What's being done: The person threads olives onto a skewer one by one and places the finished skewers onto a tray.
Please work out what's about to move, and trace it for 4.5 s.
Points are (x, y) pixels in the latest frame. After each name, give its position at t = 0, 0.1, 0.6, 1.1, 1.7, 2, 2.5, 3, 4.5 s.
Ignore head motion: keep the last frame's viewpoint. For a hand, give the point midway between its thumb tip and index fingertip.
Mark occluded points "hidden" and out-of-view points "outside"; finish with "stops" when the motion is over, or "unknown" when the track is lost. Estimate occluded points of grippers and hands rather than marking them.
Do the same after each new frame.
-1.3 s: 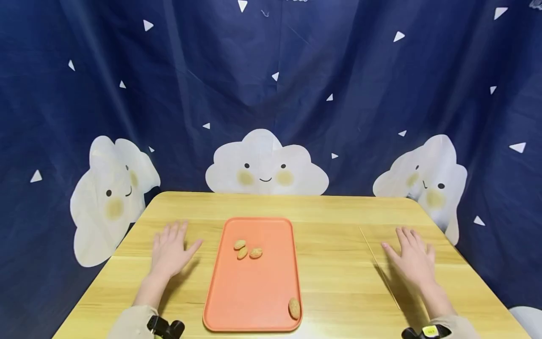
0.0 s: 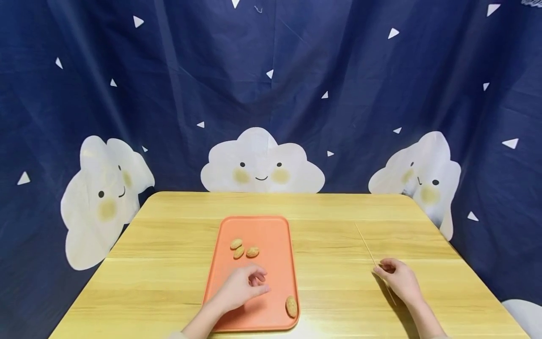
thin bamboo skewer: (370, 255) (370, 255) (371, 255) (373, 258) (364, 257) (365, 256) (365, 253) (360, 254) (320, 280)
tan olive: (291, 307) (291, 307) (291, 307) (291, 305) (288, 303) (286, 298) (272, 272) (264, 262) (266, 267)
left hand: (267, 284) (272, 288) (288, 306) (294, 309) (290, 307) (289, 300) (274, 276) (265, 261) (264, 262)
right hand: (377, 267) (378, 268) (377, 270) (379, 273) (382, 273) (382, 273) (381, 270) (378, 273) (344, 290)

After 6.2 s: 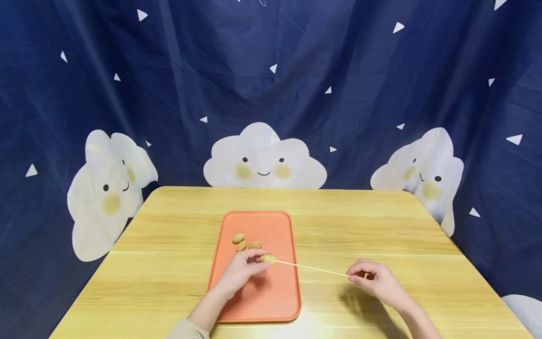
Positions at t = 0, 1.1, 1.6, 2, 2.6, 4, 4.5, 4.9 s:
thin bamboo skewer: (322, 271) (319, 269) (316, 269) (312, 268) (310, 268) (299, 266) (296, 266) (293, 266)
right hand: (348, 279) (347, 278) (344, 279) (341, 276) (339, 279) (329, 275) (325, 275) (322, 275)

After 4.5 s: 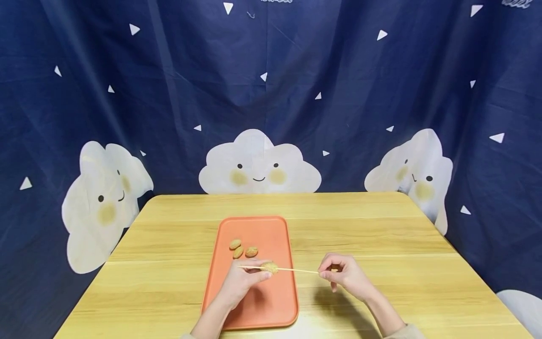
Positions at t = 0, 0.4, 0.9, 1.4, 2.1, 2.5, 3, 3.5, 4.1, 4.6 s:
thin bamboo skewer: (290, 269) (287, 269) (283, 270) (281, 270) (277, 271) (275, 271) (274, 271) (274, 272) (275, 271) (275, 275)
tan olive: (269, 267) (271, 268) (270, 268) (271, 268) (273, 271) (274, 271) (276, 271) (279, 272) (286, 271) (286, 276)
left hand: (270, 269) (271, 269) (271, 269) (272, 270) (273, 272) (275, 272) (277, 273) (280, 273) (286, 273) (287, 278)
right hand: (320, 277) (317, 277) (312, 277) (309, 277) (305, 278) (304, 278) (302, 279) (302, 278) (303, 278) (302, 282)

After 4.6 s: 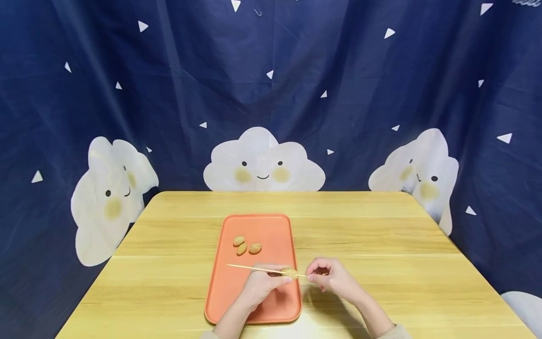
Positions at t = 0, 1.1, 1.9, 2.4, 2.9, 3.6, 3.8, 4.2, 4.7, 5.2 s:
thin bamboo skewer: (279, 272) (283, 260) (309, 252) (309, 252) (310, 252) (311, 252) (312, 254) (311, 260) (311, 264) (312, 265)
tan olive: (290, 273) (294, 264) (318, 258) (319, 258) (319, 258) (320, 258) (321, 259) (319, 265) (321, 268) (322, 269)
left hand: (290, 275) (293, 265) (251, 240) (254, 242) (255, 247) (251, 244) (252, 246) (257, 249) (259, 252) (262, 257)
right hand: (305, 280) (312, 270) (335, 267) (337, 266) (337, 266) (337, 267) (338, 268) (337, 273) stops

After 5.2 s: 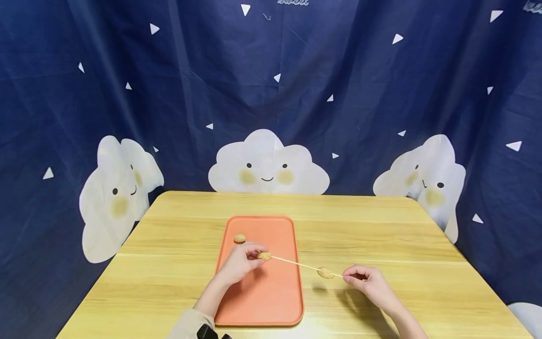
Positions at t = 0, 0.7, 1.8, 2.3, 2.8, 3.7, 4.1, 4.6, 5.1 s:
thin bamboo skewer: (316, 268) (315, 268) (313, 264) (314, 264) (309, 264) (304, 262) (301, 262) (298, 261) (296, 261)
tan olive: (325, 273) (324, 272) (322, 268) (322, 268) (318, 269) (312, 266) (310, 266) (307, 266) (306, 265)
tan olive: (264, 255) (267, 254) (266, 248) (270, 251) (270, 253) (277, 255) (278, 256) (281, 257) (283, 258)
left hand: (266, 259) (268, 253) (266, 250) (270, 252) (270, 254) (275, 257) (277, 258) stops
right hand: (342, 280) (342, 279) (340, 276) (340, 277) (336, 277) (331, 275) (328, 274) (326, 274) (323, 272)

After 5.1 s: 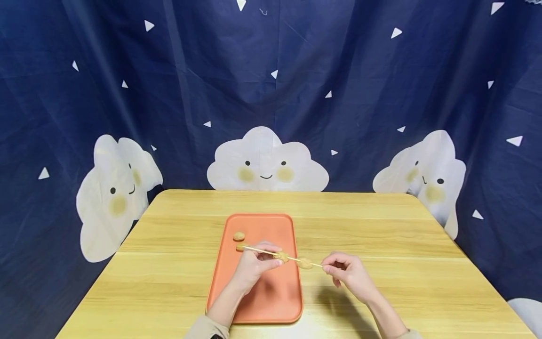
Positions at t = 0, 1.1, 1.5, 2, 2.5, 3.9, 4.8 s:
thin bamboo skewer: (295, 259) (290, 257) (292, 255) (299, 255) (304, 254) (310, 256) (315, 257)
tan olive: (304, 264) (300, 262) (302, 259) (309, 259) (313, 259) (319, 262) (324, 263)
tan olive: (281, 256) (282, 256) (284, 255) (291, 254) (294, 253) (302, 256) (307, 257)
tan olive: (240, 248) (240, 248) (240, 248) (240, 248) (240, 248) (245, 245) (259, 243)
left hand: (280, 258) (280, 258) (277, 257) (259, 251) (243, 243) (248, 245) (258, 244)
right hand: (322, 271) (317, 269) (320, 267) (326, 267) (330, 267) (337, 270) (342, 270)

